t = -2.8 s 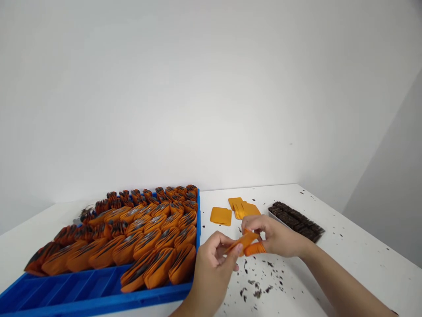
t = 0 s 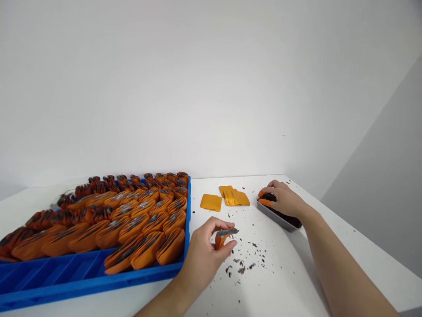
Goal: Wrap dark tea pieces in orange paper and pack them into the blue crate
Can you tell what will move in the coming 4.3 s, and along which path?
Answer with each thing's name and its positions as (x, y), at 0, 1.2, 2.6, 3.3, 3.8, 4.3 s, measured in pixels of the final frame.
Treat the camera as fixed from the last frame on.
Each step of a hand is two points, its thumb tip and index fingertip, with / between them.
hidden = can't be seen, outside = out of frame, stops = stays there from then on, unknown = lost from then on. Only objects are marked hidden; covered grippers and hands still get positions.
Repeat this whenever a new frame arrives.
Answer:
orange paper wrapper: (224, 236) (224, 236) (219, 237) (222, 233) (99, 243) (121, 250)
left hand: (235, 239)/(229, 231) (236, 244)/(227, 224) (221, 237)/(226, 233) (232, 236)/(228, 229) (233, 255)/(236, 235) (233, 252)/(234, 228)
right hand: (261, 199)/(261, 198) (244, 218)/(246, 217) (228, 233)/(228, 235) (229, 225)/(231, 229) (100, 233)/(111, 237) (131, 231)/(116, 247)

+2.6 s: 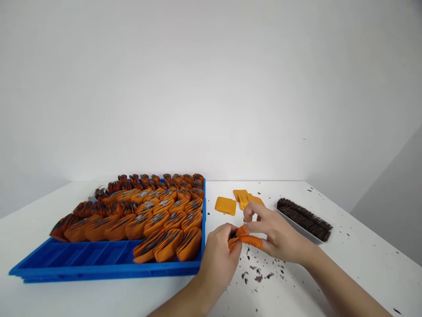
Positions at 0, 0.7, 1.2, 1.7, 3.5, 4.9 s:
orange paper wrapper: (235, 240) (237, 236) (129, 234) (143, 242) (120, 257) (124, 252)
left hand: (236, 240)/(241, 237) (248, 240)/(244, 233) (249, 260)/(252, 239) (249, 256)/(250, 232) (251, 258)/(253, 227) (238, 239)/(235, 212)
right hand: (244, 236)/(245, 238) (246, 228)/(247, 232) (133, 224)/(141, 229) (154, 225)/(142, 239) (125, 238)/(121, 238) (232, 205)/(235, 213)

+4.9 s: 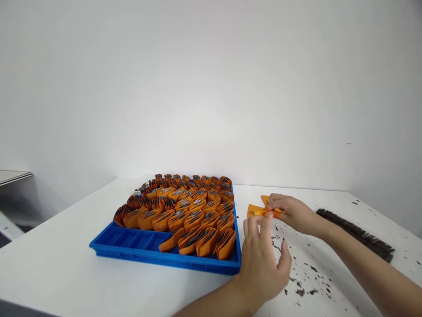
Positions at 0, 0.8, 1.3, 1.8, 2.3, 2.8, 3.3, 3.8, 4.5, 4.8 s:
orange paper wrapper: (270, 205) (287, 246) (287, 257) (285, 255) (286, 237) (300, 253) (305, 263) (293, 253) (299, 259) (299, 258)
left hand: (280, 246)/(276, 218) (283, 249)/(290, 243) (292, 253)/(303, 254) (298, 249)/(301, 253) (284, 238)/(285, 237) (291, 254)/(305, 257) (297, 261)/(296, 266) (285, 259)/(296, 255) (283, 268)/(289, 269) (285, 270)/(296, 267)
right hand: (268, 210)/(271, 219) (293, 241)/(298, 245) (303, 238)/(301, 232) (331, 220)/(324, 218) (298, 239)/(297, 240) (302, 257)/(303, 254) (313, 222)/(314, 223) (328, 218)/(326, 216) (329, 219)/(324, 217) (336, 229)/(324, 221)

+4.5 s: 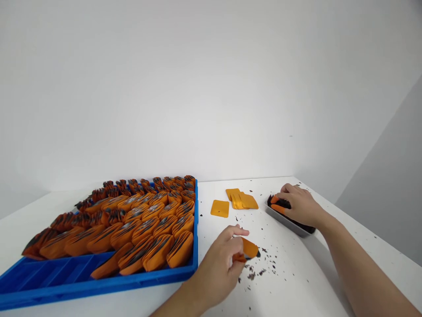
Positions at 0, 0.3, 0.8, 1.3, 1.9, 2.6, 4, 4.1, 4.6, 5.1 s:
orange paper wrapper: (247, 249) (247, 248) (240, 238) (239, 236) (236, 239) (232, 231) (234, 236) (234, 237) (235, 222) (82, 279)
dark tea piece: hidden hidden hidden (263, 220) (244, 230) hidden hidden hidden hidden hidden
left hand: (235, 261)/(237, 262) (236, 263)/(243, 258) (239, 246)/(235, 247) (248, 248)/(235, 232) (246, 243)/(243, 228) (239, 236)/(243, 232) (236, 247)/(241, 234) (237, 243)/(241, 236) (247, 248)/(234, 225) (246, 264)/(248, 232)
right hand: (276, 205)/(273, 203) (281, 212)/(273, 207) (277, 206)/(274, 207) (273, 215)/(270, 216) (253, 224)/(255, 226) (242, 234)/(242, 227) (240, 241)/(237, 241) (242, 239)/(240, 239) (241, 212)/(246, 218) (103, 254)/(91, 266)

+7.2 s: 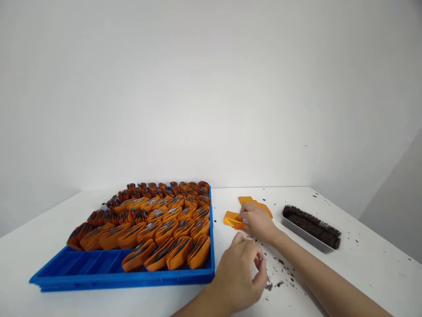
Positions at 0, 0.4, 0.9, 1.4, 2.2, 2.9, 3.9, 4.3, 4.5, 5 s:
orange paper wrapper: (233, 220) (244, 219) (249, 238) (254, 249) (259, 247) (261, 249) (254, 246) (253, 244) (250, 240) (251, 241)
dark tea piece: hidden hidden hidden hidden hidden hidden (290, 204) (286, 195) (272, 207) (260, 227)
dark tea piece: hidden hidden hidden hidden hidden hidden (286, 206) (287, 219) stops
left hand: (259, 264)/(263, 263) (245, 240)/(252, 223) (245, 237)/(250, 240) (257, 246)/(258, 247) (259, 244)/(261, 241) (253, 248)/(259, 259) (254, 248)/(260, 243) (259, 248)/(257, 239) (261, 247)/(252, 232) (267, 251)/(254, 230)
right hand: (239, 223)/(240, 222) (248, 224)/(253, 227) (264, 244)/(259, 233) (264, 240)/(267, 238) (264, 254)/(268, 242) (291, 208)/(290, 200) (296, 205)/(299, 202) (294, 194)/(297, 194) (284, 207)/(283, 204) (271, 228)/(268, 221)

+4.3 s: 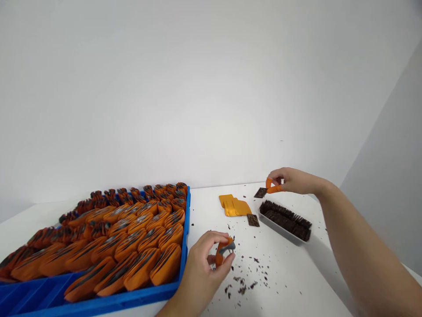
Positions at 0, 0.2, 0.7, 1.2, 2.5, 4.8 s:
orange paper wrapper: (224, 250) (222, 245) (222, 246) (222, 250) (214, 240) (69, 298)
dark tea piece: (260, 193) (242, 209) (228, 232) (223, 244) hidden hidden
left hand: (231, 253)/(229, 243) (233, 252)/(225, 236) (238, 256)/(227, 234) (239, 258)/(228, 235) (209, 235)/(225, 239) unknown
right hand: (267, 192)/(271, 191) (252, 208)/(253, 204) (238, 233)/(238, 224) (233, 252)/(232, 241) (219, 238)/(219, 231) (96, 269)/(87, 278)

